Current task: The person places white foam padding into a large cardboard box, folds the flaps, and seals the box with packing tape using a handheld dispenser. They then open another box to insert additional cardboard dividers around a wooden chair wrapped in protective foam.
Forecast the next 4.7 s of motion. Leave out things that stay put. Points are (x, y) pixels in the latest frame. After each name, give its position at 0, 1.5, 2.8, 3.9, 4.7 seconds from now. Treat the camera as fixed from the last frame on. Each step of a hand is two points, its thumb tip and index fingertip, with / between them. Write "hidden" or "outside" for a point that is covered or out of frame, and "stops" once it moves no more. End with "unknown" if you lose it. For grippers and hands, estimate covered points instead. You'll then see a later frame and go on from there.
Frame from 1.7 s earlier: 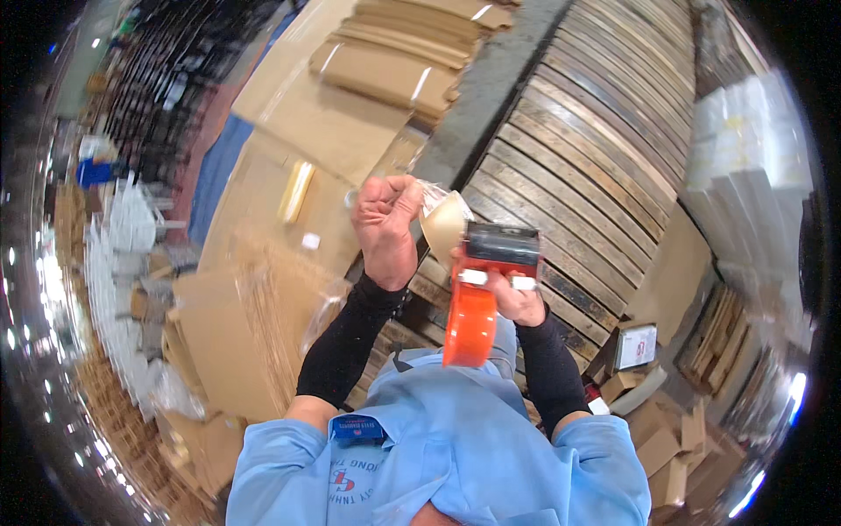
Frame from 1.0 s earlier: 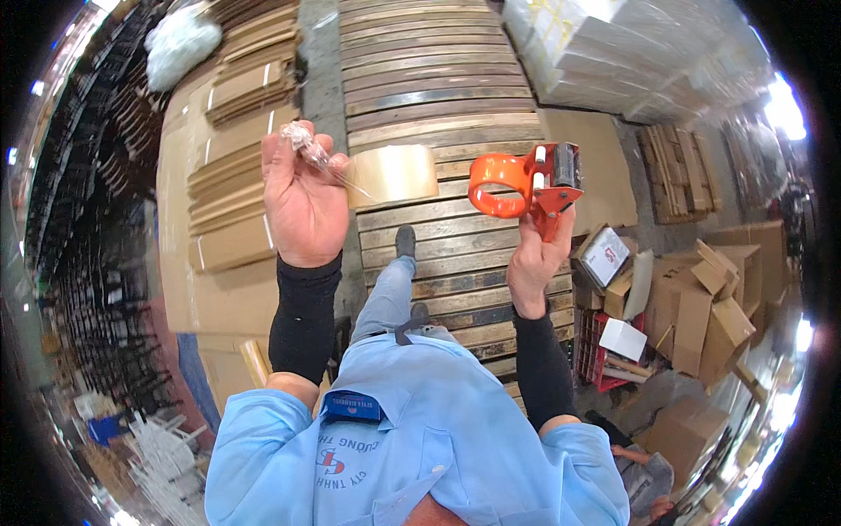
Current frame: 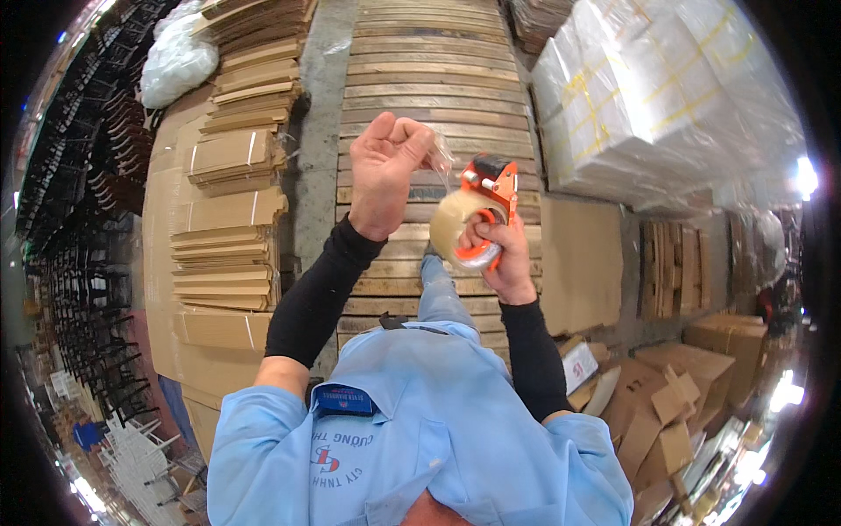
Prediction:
orange handheld tape dispenser: (488, 208) (423, 16) outside (463, 11) outside
roll of clear packing tape: (464, 230) (443, 18) hidden (470, 12) outside
crumpled strip of clear tape: (440, 155) outside outside hidden outside
left hand: (425, 133)/(419, 137) outside outside (288, 8)/(286, 9) outside
right hand: (483, 231)/(476, 198) (432, 8)/(406, 26) outside (464, 8)/(469, 11) outside

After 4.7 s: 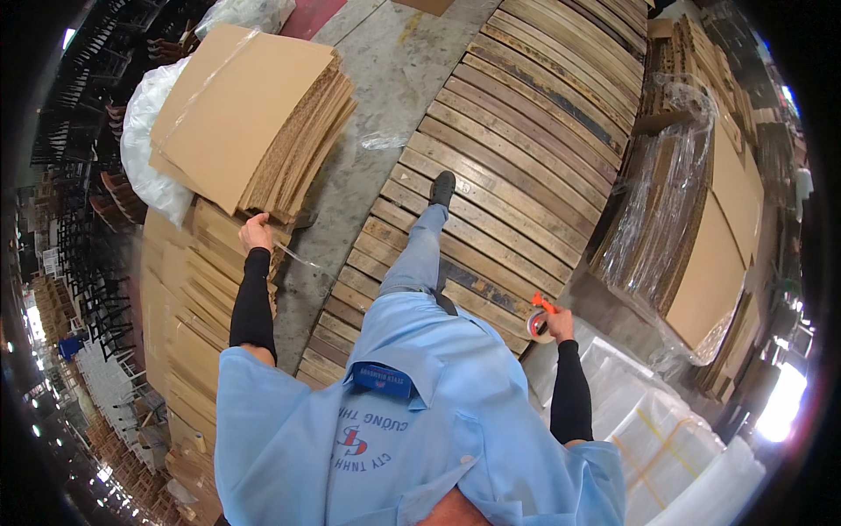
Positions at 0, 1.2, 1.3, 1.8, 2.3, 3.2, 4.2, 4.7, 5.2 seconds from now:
orange handheld tape dispenser: (541, 313) (644, 46) (658, 23) outside outside outside hidden hidden hidden
roll of clear packing tape: (539, 325) (640, 56) (654, 31) outside outside outside hidden hidden hidden
left hand: (268, 215)/(265, 217) (475, 66)/(463, 65) (490, 43)/(479, 44) outside outside outside unknown
right hand: (542, 313)/(549, 307) (647, 60)/(639, 48) (661, 32)/(649, 19) outside outside outside unknown

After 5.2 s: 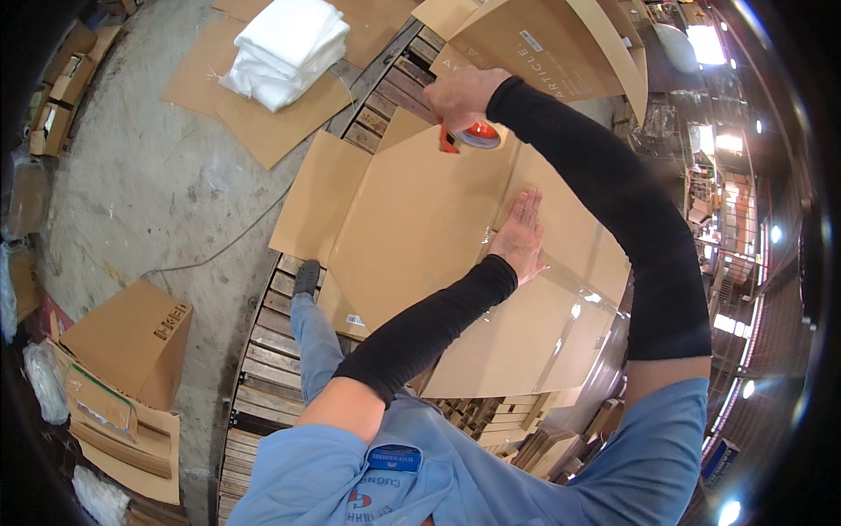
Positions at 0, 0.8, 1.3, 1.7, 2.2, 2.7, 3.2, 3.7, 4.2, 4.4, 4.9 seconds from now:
orange handheld tape dispenser: (468, 135) (565, 162) (556, 193) (577, 219) (578, 339) (501, 402) (508, 324) (530, 169) (529, 160) (527, 164) (487, 295)
roll of clear packing tape: (480, 135) (590, 170) (587, 237) (578, 292) (563, 355) hidden hidden hidden hidden hidden hidden
left hand: (543, 262)/(529, 220) (541, 261)/(528, 227) (540, 226)/(532, 183) (537, 240)/(534, 205) (557, 255)/(555, 266) (494, 358)/(482, 355) (488, 203)/(492, 197) (516, 83)/(518, 64) (507, 84)/(501, 70) (544, 93)/(538, 66) (534, 115)/(519, 86)
right hand: (458, 121)/(453, 113) (579, 153)/(564, 150) (562, 186)/(560, 179) (567, 197)/(565, 187) (563, 359)/(586, 340) (483, 424)/(503, 413) (481, 360)/(511, 328) (509, 192)/(529, 168) (513, 181)/(524, 167) (514, 184)/(523, 172) (465, 331)/(484, 307)

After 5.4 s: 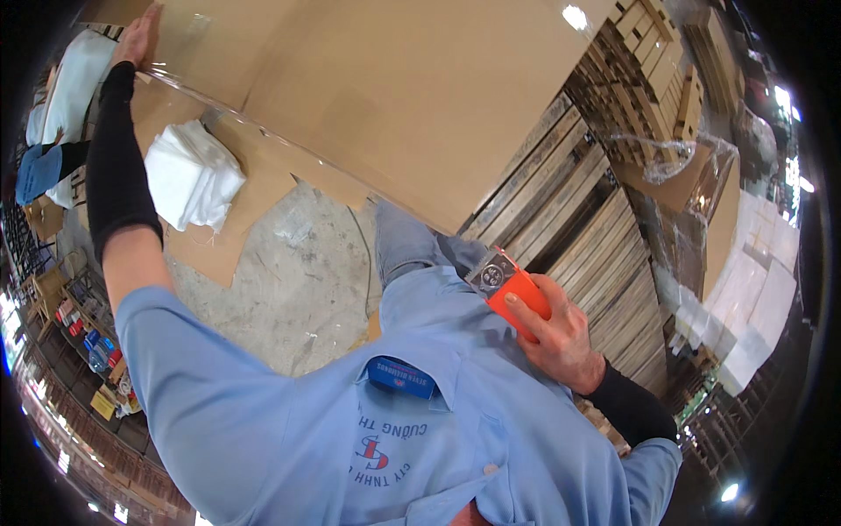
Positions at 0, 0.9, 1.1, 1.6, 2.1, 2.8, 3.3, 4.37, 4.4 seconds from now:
orange handheld tape dispenser: (511, 289) (471, 252) (462, 237) (554, 181) outside (546, 38) (539, 40) (494, 36) (493, 37)
roll of clear packing tape: hidden hidden hidden (557, 197) (525, 14) (528, 57) (518, 58) (475, 43) (474, 45)
left hand: (147, 13)/(145, 12) (215, 24)/(180, 13) (413, 129)/(347, 89) (453, 160)/(390, 150) (371, 55)/(321, 65) (168, 25)/(153, 48) (159, 42)/(178, 35) (457, 228)/(432, 218) (454, 227)/(429, 220)
right hand: (524, 329)/(510, 299) (488, 286)/(477, 265) (479, 272)/(474, 256) (570, 189)/(556, 156) (549, 19)/outside (545, 62)/(561, 34) (538, 64)/(548, 35) (510, 44)/(511, 1) (507, 47)/(509, 3)

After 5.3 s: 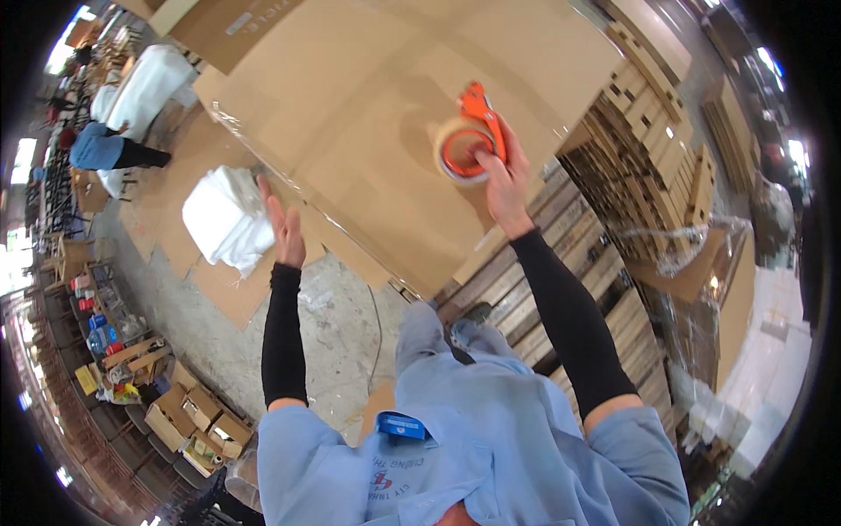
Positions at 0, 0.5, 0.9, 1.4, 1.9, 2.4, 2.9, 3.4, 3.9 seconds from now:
orange handheld tape dispenser: (477, 133) (473, 124) (473, 124) (477, 145) (577, 188) (652, 201) (653, 140) (647, 121) hidden
roll of clear packing tape: (464, 150) (463, 142) (463, 142) (463, 163) (565, 206) (644, 197) (648, 142) (643, 125) hidden
left hand: (308, 204)/(271, 174) (232, 88)/(218, 98) (209, 102)/(225, 96) (231, 142)/(249, 132) (304, 242)/(298, 242) (317, 279)/(303, 301) (469, 90)/(434, 87) (505, 78)/(473, 75) (544, 111)/(542, 114)
right hand: (483, 149)/(494, 114) (493, 163)/(501, 127) (487, 168)/(496, 130) (465, 173)/(476, 133) (565, 203)/(557, 172) (632, 207)/(626, 204) (643, 155)/(642, 152) (642, 136)/(645, 138) (574, 54)/(572, 51)

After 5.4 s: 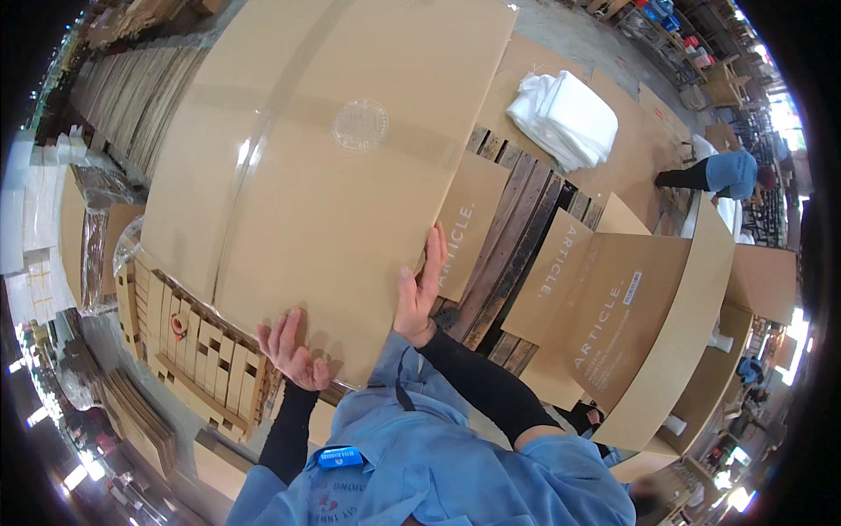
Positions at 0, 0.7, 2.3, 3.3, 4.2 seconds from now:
large cardboard box printed ARTICLE: (322, 178) (309, 181) (290, 192) (276, 161) (226, 135)
left hand: (319, 355)/(304, 359) (246, 352)/(246, 319) unknown
right hand: (401, 268)/(433, 229) (330, 260)/(372, 209) (326, 174)/(335, 148) (354, 126)/(342, 135) (268, 78)/(268, 89)

